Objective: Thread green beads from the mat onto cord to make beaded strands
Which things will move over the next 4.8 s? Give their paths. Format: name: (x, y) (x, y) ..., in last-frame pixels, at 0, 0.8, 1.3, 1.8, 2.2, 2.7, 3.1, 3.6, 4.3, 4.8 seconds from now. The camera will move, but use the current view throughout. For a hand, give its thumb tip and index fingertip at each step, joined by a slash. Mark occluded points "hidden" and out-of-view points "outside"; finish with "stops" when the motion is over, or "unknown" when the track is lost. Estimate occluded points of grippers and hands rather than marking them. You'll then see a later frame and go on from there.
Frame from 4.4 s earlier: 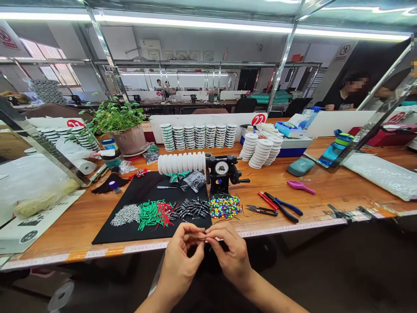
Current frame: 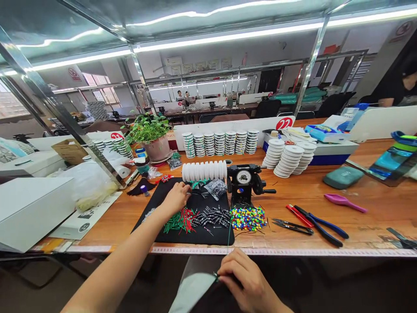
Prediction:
green cord with beads: (217, 276) (221, 270) (223, 270) (222, 271) (225, 272) (218, 272) (222, 272) (222, 276) stops
left hand: (191, 194)/(193, 194) (217, 276)/(222, 267) (219, 274)/(224, 266) (219, 272)/(224, 268) (226, 285)/(227, 291) (220, 289)/(225, 293) (225, 295)/(228, 299) (223, 299)/(227, 301) stops
right hand: (224, 273)/(220, 280) (227, 266)/(225, 275) (229, 266)/(226, 274) (227, 267)/(225, 276) (230, 274)/(225, 273) (224, 280)/(221, 282) (227, 283)/(225, 287) (226, 287)/(223, 291) stops

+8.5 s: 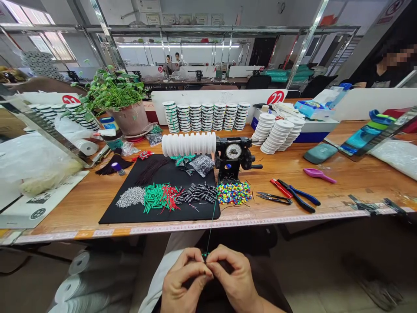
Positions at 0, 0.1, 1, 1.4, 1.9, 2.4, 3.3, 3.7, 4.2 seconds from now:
right hand: (208, 261)/(206, 271) (209, 261)/(207, 271) (206, 259)/(205, 266) (206, 260)/(205, 265) (207, 258)/(206, 266) (207, 263)/(206, 271) (206, 260)/(206, 262) stops

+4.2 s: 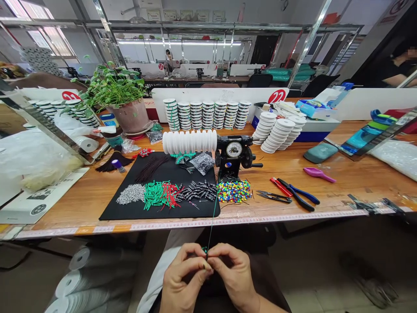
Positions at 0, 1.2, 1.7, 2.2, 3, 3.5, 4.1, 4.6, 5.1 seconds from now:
blue-handled pliers: (297, 192) (297, 192) (297, 192) (297, 192) (297, 192) (297, 192) (303, 185) (233, 265) (225, 273)
green cord with beads: (207, 250) (206, 250) (207, 251) (206, 255) (201, 246) (206, 248) (211, 249) (202, 258) (205, 257)
clear-handled threading needle: hidden hidden hidden hidden (200, 288) (202, 280) (204, 270) (204, 287) (204, 286)
left hand: (210, 269)/(212, 275) (208, 267)/(210, 274) (209, 270)/(211, 280) (209, 277)/(209, 288) (201, 258)/(199, 260) unknown
right hand: (208, 258)/(207, 260) (206, 257)/(205, 259) (207, 261)/(208, 266) (205, 269)/(206, 275) (201, 251)/(200, 257) (250, 212)/(244, 212) (297, 187)/(307, 195) (233, 270)/(227, 280) (223, 279)/(228, 289)

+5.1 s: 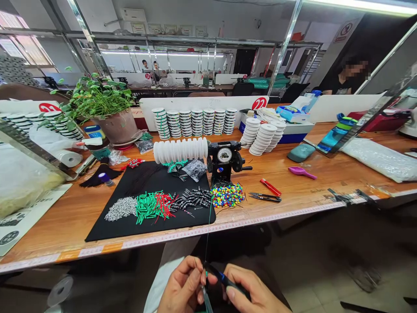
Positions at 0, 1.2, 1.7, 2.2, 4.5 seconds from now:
blue-handled pliers: (227, 282) (245, 256) (294, 192) (295, 183) (292, 182)
green cord with beads: (205, 268) (209, 290) hidden hidden (206, 256)
clear-handled threading needle: (207, 299) hidden hidden hidden (213, 292)
left hand: (200, 272)/(203, 271) (203, 282)/(204, 288) unknown
right hand: (224, 289)/(230, 299) (241, 263)/(236, 280) (289, 197)/(290, 204) (277, 195)/(277, 199) (288, 182)/(300, 189)

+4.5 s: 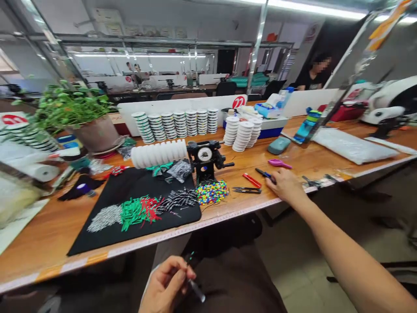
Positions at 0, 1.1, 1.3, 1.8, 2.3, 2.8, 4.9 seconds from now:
blue-handled pliers: (268, 177) (208, 287) (209, 288) (208, 290) (200, 296) (202, 292) (262, 171)
green cord with beads: (190, 256) (186, 259) (190, 259) (192, 270) (184, 274) (187, 273) (189, 266)
left hand: (184, 273)/(185, 276) (181, 286)/(189, 291) (184, 285)/(191, 290) (185, 290)/(193, 296) (176, 286)/(182, 291) (179, 289)/(187, 294) (185, 274)/(187, 279)
right hand: (264, 176)/(275, 182) (213, 302)/outside (212, 304)/outside (215, 305)/outside (206, 312)/outside (206, 311)/outside (256, 181)/(256, 179)

